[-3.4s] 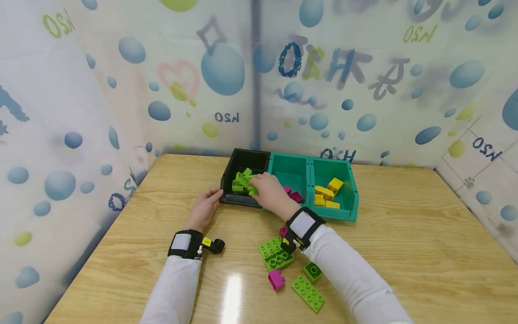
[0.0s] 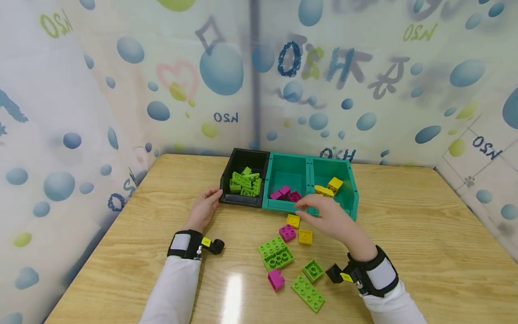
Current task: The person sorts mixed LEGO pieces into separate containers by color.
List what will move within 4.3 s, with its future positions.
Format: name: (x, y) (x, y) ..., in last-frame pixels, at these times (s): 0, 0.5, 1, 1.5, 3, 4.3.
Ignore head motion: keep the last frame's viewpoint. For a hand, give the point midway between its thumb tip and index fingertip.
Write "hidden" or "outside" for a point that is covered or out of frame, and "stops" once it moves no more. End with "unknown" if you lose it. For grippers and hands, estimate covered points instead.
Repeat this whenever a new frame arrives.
square lime green brick: (312, 271) (312, 271) (312, 271) (311, 270) (310, 268) (309, 221)
right hand: (291, 212) (298, 223) (297, 250) (301, 270) (302, 275) (300, 223)

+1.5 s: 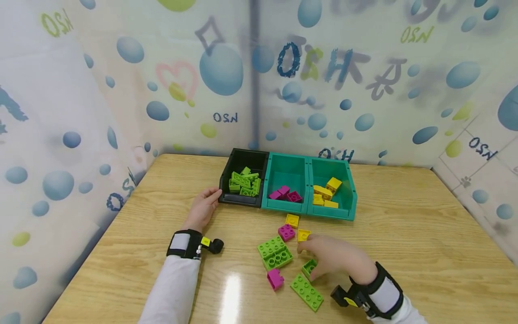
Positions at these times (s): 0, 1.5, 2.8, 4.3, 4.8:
square lime green brick: (310, 269) (309, 267) (308, 221) (251, 193) (250, 189)
right hand: (300, 269) (301, 274) (299, 222) (246, 193) (249, 190)

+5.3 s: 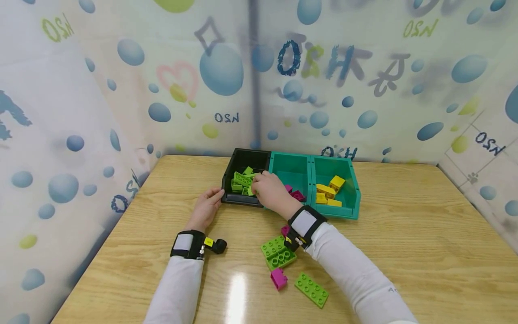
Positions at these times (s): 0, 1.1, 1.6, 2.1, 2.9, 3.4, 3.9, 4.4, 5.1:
long lime green plate: (312, 290) (312, 290) (312, 290) (312, 290) (312, 290) (312, 290) (312, 290) (308, 292) (301, 268)
right hand: (251, 193) (249, 204) (262, 207) (279, 219) (307, 215) (293, 254) (293, 293) (294, 295) (290, 272)

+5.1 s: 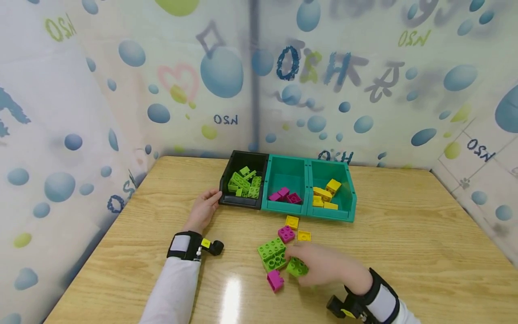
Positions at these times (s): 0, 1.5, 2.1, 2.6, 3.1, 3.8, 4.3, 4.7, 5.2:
long lime green plate: (298, 268) (290, 235) (267, 204) (254, 189) (254, 189) (252, 190) (253, 187) (253, 187) hidden
right hand: (287, 273) (278, 236) (259, 204) (248, 188) (248, 191) (248, 196) (249, 197) (254, 205) (264, 221)

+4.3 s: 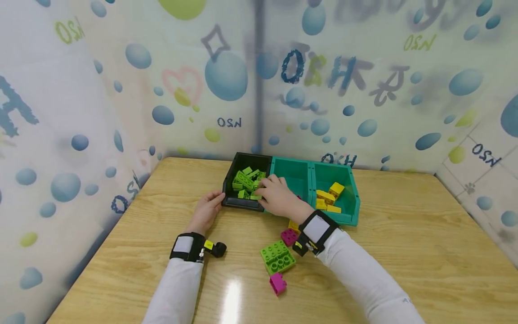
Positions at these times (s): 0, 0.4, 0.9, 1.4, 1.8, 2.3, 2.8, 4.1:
right hand: (252, 199) (258, 207) (268, 223) (275, 230) (285, 221) (290, 233) (294, 245) (296, 241)

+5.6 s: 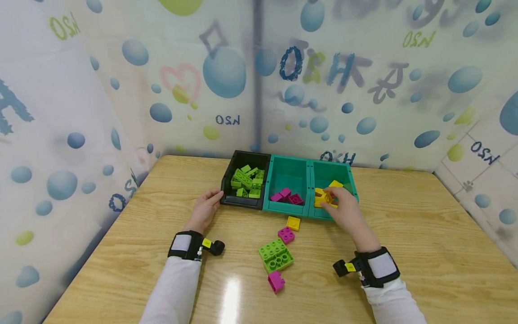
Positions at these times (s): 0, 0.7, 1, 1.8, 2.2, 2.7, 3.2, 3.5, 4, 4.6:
right hand: (319, 197) (323, 198) (323, 199) (321, 202) (322, 200) (320, 197) (307, 201) (294, 210) (285, 221) (285, 228)

